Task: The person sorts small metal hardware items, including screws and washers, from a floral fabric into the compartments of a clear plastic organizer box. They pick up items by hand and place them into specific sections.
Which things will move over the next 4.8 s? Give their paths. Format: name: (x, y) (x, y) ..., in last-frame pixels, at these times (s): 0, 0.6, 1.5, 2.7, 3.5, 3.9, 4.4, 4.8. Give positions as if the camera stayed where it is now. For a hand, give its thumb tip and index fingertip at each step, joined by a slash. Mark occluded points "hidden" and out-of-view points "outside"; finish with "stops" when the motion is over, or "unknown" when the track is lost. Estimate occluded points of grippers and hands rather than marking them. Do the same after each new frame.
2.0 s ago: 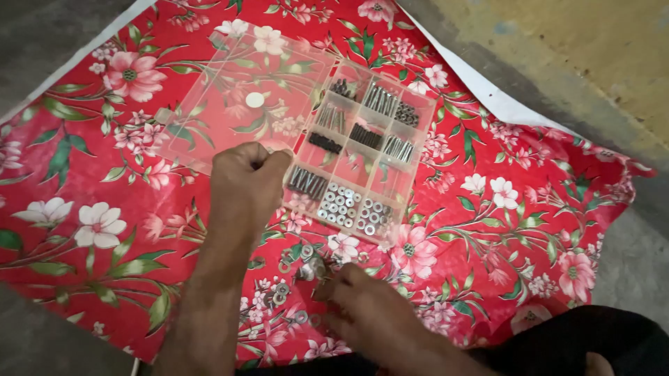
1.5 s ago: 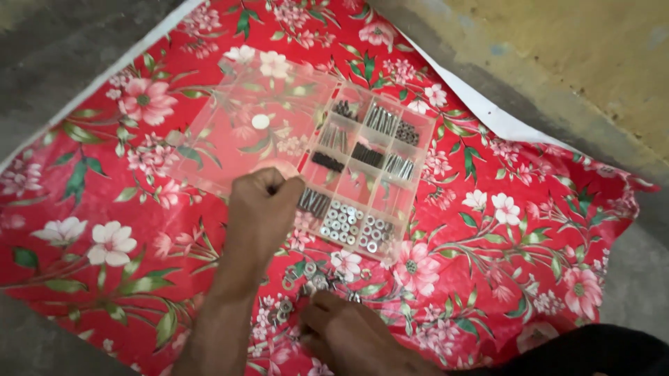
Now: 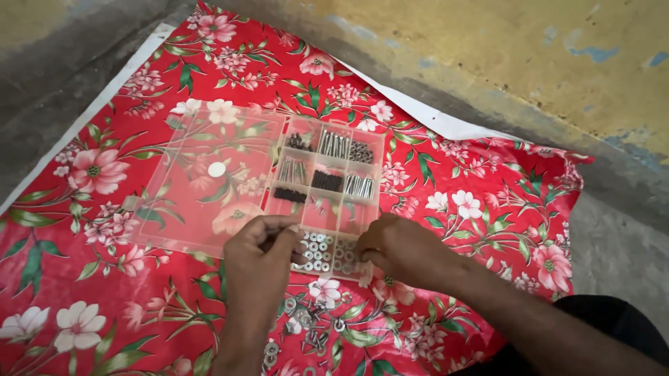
left hand: (291, 230)/(296, 222) (286, 230)/(290, 224) (235, 220)/(234, 236) (227, 216)/(232, 242) stops
right hand: (369, 257)/(360, 254) (375, 256)/(357, 254) (353, 342)/(345, 331) (369, 347)/(373, 337) (369, 333)/(349, 316) (371, 337)/(357, 330) (358, 333)/(353, 316) (359, 336)/(356, 319)

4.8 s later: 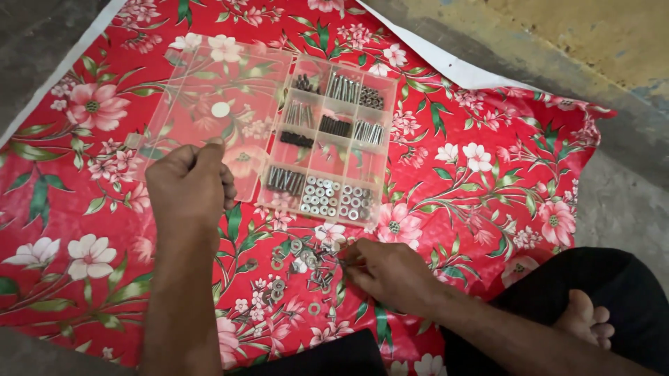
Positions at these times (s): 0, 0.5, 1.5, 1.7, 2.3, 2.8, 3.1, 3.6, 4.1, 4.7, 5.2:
silver metal washer: (342, 262) (353, 268) (360, 198) hidden hidden hidden hidden hidden hidden hidden hidden
left hand: (217, 140)/(221, 170) (220, 139)/(225, 163) (218, 132)/(222, 163) (214, 134)/(220, 163) (216, 134)/(222, 164) (184, 165)/(190, 191) (169, 218)/(138, 214) (170, 226)/(147, 232) (174, 231)/(147, 229) (168, 232)/(134, 228) (168, 233)/(127, 228)
right hand: (348, 273)/(347, 257) (361, 276)/(358, 269) (370, 201)/(361, 196) (368, 204)/(360, 200) (364, 207)/(356, 206) (403, 197)/(398, 187) (430, 197)/(429, 186) (419, 190)/(423, 183) (416, 188)/(420, 182) (417, 188)/(421, 181) (393, 176)/(395, 168)

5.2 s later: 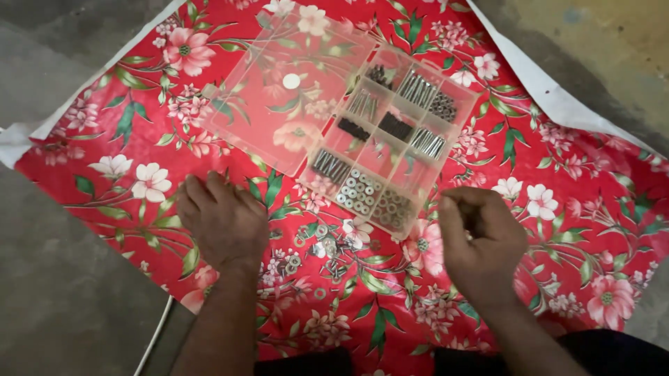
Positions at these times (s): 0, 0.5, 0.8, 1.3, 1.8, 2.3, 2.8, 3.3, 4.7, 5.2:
left hand: (239, 189)/(211, 176) (241, 189)/(220, 185) (241, 197)/(218, 190) (219, 231)/(213, 223) (234, 235)/(224, 222) (251, 354)/(246, 337) (276, 301)/(272, 297) (284, 292)/(276, 253) (275, 260)/(273, 264) (273, 258)/(274, 265)
right hand: (447, 201)/(451, 194) (446, 299)/(449, 274) (442, 316)/(443, 269) (444, 319)/(436, 260) (429, 316)/(424, 263) (427, 316)/(428, 306) (353, 229)/(350, 221) (343, 253)/(326, 234) (337, 254)/(317, 239) (339, 263)/(323, 249)

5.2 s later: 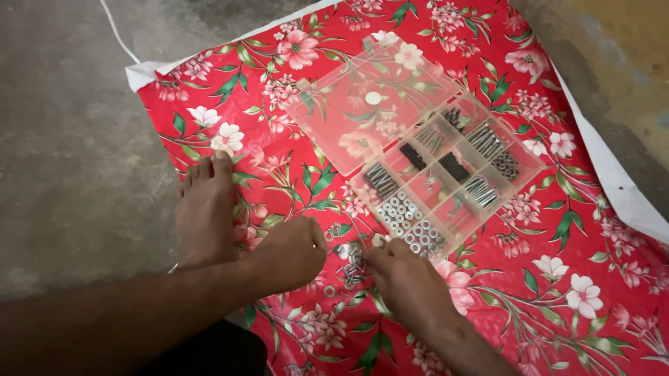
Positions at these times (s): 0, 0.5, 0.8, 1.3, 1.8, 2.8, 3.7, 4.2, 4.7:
left hand: (319, 241)/(315, 249) (322, 248)/(315, 263) (331, 246)/(325, 256) (334, 250)/(330, 260) (333, 251)/(330, 258) (372, 241)/(374, 247) (353, 232)/(354, 238) (303, 237)/(300, 242) (296, 250)/(295, 251)
right hand: (373, 274)/(364, 255) (379, 263)/(378, 251) (370, 260)/(371, 248) (360, 272)/(369, 264) (369, 282)/(378, 254) (398, 243)/(391, 258) (388, 254)/(386, 245) (374, 266)/(379, 255) (371, 264)/(372, 253)

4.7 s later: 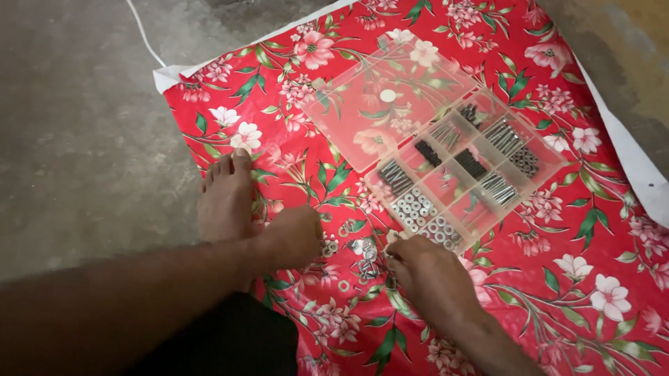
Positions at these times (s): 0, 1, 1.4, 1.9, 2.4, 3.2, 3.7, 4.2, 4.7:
small thin metal screw: hidden (372, 245) (376, 231) (390, 225) (525, 192) (520, 190) (516, 189) (482, 181) hidden
left hand: (313, 248)/(312, 249) (364, 243)/(361, 251) (372, 238)/(369, 244) (385, 221)/(383, 231) (337, 160)/(344, 143) (332, 206)/(336, 207) (347, 191)/(352, 187) (325, 205)/(334, 191) (307, 233)/(326, 228)
right hand: (387, 262)/(388, 251) (382, 254)/(380, 240) (388, 240)/(385, 228) (399, 231)/(395, 224) (528, 197)/(535, 190) (526, 196)/(525, 195) (520, 193)/(528, 187) (486, 186)/(491, 178) (460, 179)/(465, 168)

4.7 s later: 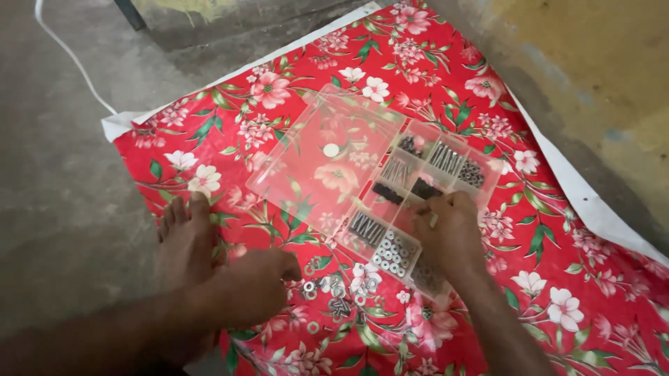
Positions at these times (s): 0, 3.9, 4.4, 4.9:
left hand: (276, 287)/(295, 278) (440, 220)/(433, 211) (421, 169)/(415, 158) (501, 138)/(480, 140)

